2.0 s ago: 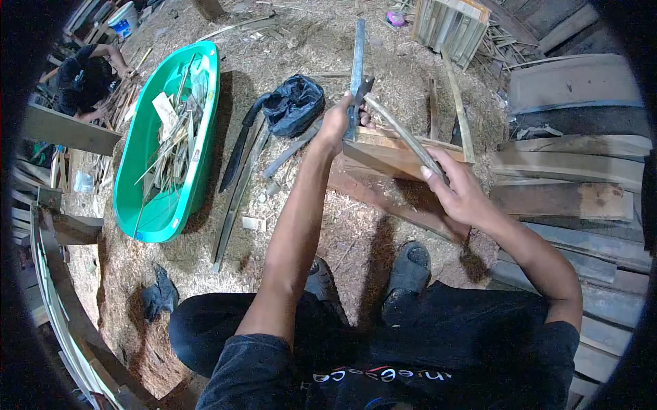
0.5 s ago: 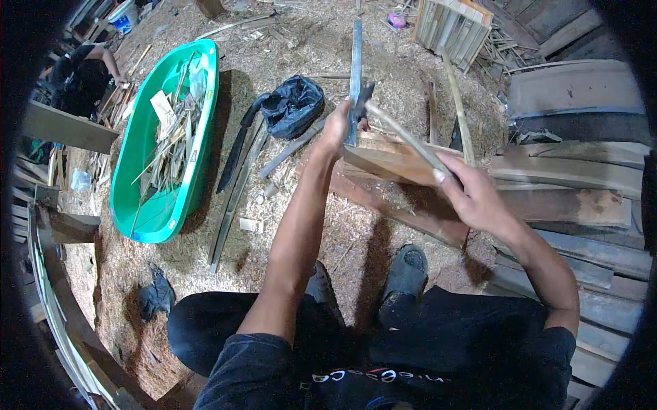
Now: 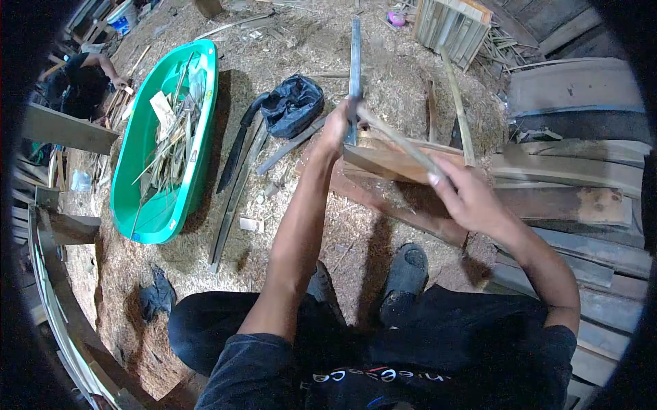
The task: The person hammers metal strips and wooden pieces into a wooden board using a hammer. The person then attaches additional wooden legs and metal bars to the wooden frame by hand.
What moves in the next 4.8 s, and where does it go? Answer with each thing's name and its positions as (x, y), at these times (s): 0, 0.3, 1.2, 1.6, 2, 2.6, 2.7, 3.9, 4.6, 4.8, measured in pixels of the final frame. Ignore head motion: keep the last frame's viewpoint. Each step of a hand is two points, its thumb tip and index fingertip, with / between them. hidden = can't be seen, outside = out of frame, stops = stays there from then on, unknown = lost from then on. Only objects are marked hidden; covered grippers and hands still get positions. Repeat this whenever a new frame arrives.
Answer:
hammer with wooden handle: (397, 138) (399, 142) (398, 135) (407, 99) (416, 77) (402, 80) (406, 87) (394, 66) (358, 135) (359, 119)
wooden board frame with legs: (395, 159) (396, 159) (395, 157) (397, 157) (400, 157) (403, 146) (406, 147) (389, 133) (391, 139) (393, 140)
left hand: (348, 98)/(360, 110) (349, 96)/(362, 108) (347, 95)/(362, 110) (350, 100)/(360, 110) (343, 96)/(365, 107) (345, 109)/(343, 98) (354, 127)/(346, 108) (349, 136)/(336, 124) stops
right hand: (438, 173)/(434, 149) (440, 177)/(435, 154) (441, 169)/(437, 144) (448, 167)/(440, 146) (439, 127)/(440, 129) (411, 122)/(420, 120) (419, 123)/(426, 119) (403, 109)/(406, 105) (383, 184)/(379, 191) (385, 181)/(378, 186)

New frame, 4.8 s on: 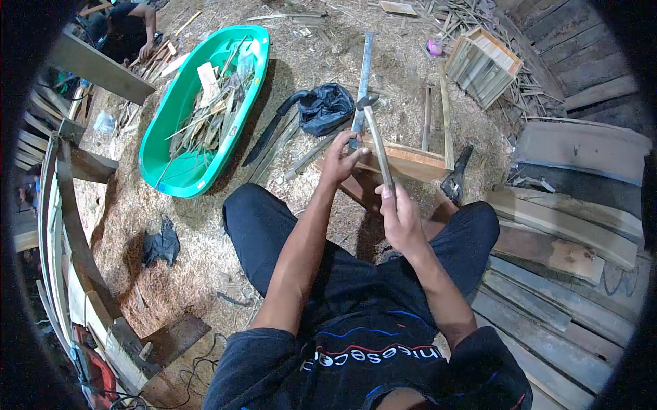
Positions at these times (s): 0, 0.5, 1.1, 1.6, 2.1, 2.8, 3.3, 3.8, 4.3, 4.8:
hammer with wooden handle: (379, 145) (380, 144) (409, 112) (413, 100) (398, 108) (365, 150) (373, 150) (369, 152) (370, 155) (369, 158)
left hand: (366, 151)/(359, 137) (366, 150)/(359, 135) (364, 145)/(356, 126) (364, 148)/(359, 121) (361, 151)/(358, 138) stops
right hand: (386, 192)/(381, 194) (389, 190)/(386, 194) (406, 146)/(413, 145) (405, 126)/(414, 129) (387, 142)/(386, 146) (368, 194)/(366, 188) (379, 194)/(376, 187) stops

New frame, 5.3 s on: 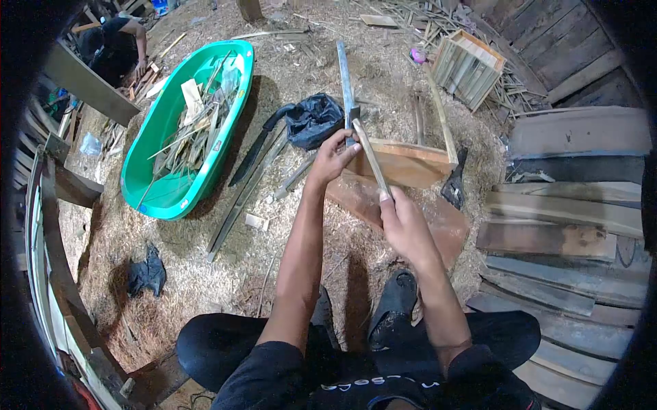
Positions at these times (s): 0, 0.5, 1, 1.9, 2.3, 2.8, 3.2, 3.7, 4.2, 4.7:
hammer with wooden handle: (371, 155) (372, 155) (376, 150) (380, 143) (377, 152) (375, 159) (385, 138) (379, 140) (387, 141) (381, 148)
left hand: (361, 146)/(358, 140) (362, 148)/(359, 141) (361, 146)/(348, 121) stops

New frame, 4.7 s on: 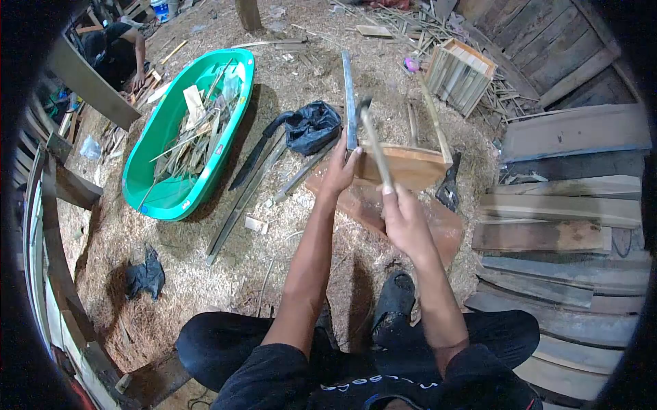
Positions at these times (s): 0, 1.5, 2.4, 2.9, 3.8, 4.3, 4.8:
hammer with wooden handle: (377, 147) (392, 140) (376, 157) (375, 154) (375, 153) (379, 147) (376, 163)
left hand: (360, 149)/(349, 126) (346, 143)/(351, 143) (351, 147)/(352, 136) stops

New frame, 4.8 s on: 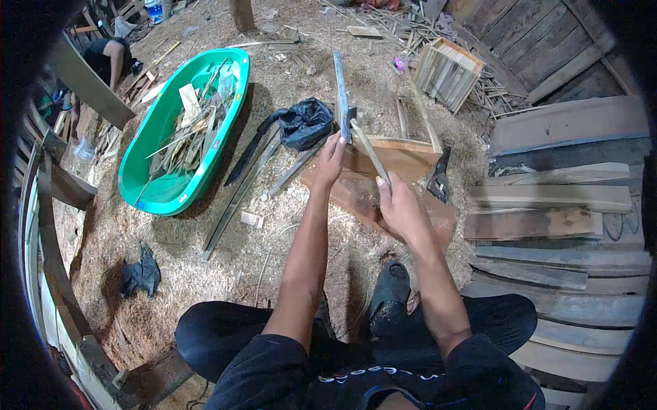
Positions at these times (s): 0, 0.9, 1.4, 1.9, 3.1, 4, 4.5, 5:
hammer with wooden handle: (370, 150) (371, 150) (378, 130) (375, 139) (367, 105) (371, 129) (371, 151) (375, 132)
right hand: (383, 178)/(386, 176) (385, 181)/(388, 180) (387, 173)/(389, 168) (387, 175)/(389, 173) (368, 129)/(366, 133) (380, 176)/(373, 185) (383, 183)/(380, 187) (387, 176)/(382, 184)

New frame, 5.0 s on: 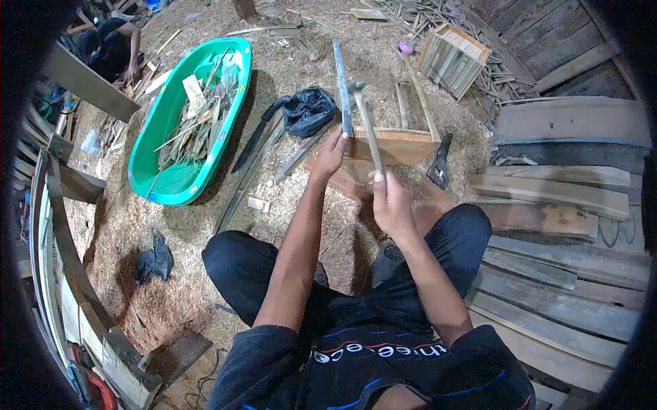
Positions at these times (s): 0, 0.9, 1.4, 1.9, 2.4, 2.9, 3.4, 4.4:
hammer with wooden handle: (370, 133) (374, 120) (376, 128) (371, 148) (380, 120) (376, 140) (371, 151) (372, 158)
left hand: (346, 134)/(344, 124) (349, 134)/(346, 123) (350, 135)/(347, 123) (349, 135)/(347, 124) (350, 135)/(347, 125) (352, 136)/(349, 124) (352, 137)/(350, 124) (331, 82)/(335, 74)
right hand: (379, 176)/(376, 180) (383, 165)/(380, 171) (385, 170)/(383, 174) (382, 179)/(383, 183) (389, 166)/(384, 170) (389, 176)/(388, 183) (386, 179)/(384, 187) (404, 170)/(369, 197)

